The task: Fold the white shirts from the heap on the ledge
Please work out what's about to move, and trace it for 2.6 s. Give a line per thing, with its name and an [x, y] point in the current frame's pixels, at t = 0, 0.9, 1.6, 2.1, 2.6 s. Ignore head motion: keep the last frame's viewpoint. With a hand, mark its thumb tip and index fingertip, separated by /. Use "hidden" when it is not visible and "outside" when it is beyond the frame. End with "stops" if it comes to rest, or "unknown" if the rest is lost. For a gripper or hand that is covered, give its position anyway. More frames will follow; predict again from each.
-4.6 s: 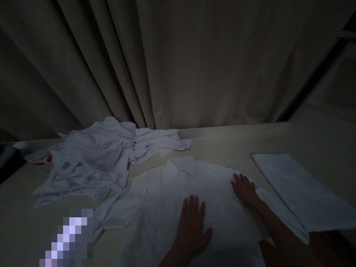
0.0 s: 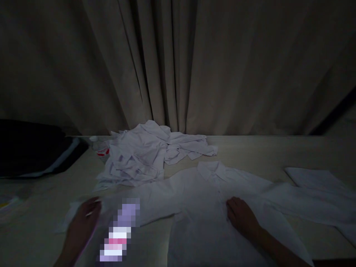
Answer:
left hand: [114, 199]/[114, 195] [202, 177]/[194, 166] [222, 175]/[218, 168] [251, 187]/[242, 174] [198, 171]/[192, 165]
right hand: [232, 207]/[227, 203] [217, 173]/[219, 165] [266, 232]/[262, 215] [274, 185]/[276, 178] [241, 171]/[239, 166]

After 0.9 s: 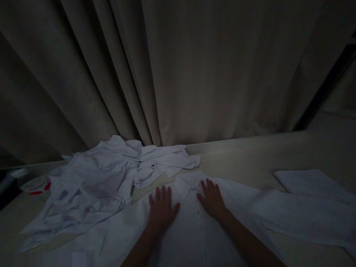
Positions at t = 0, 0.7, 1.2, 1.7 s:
left hand: [180, 204]/[171, 189] [204, 197]/[200, 187] [240, 209]/[229, 190] [174, 198]/[168, 188]
right hand: [199, 195]/[202, 182] outside/[257, 251] [267, 200]/[269, 190] [227, 188]/[225, 180]

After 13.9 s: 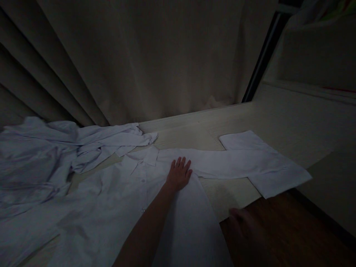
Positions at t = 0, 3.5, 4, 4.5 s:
white collared button-up shirt: [144, 219] [143, 213] [146, 215] [126, 219]
right hand: [227, 211]/[226, 203] [275, 160]/[282, 163] [276, 162]/[282, 169] [272, 120]/[279, 115]

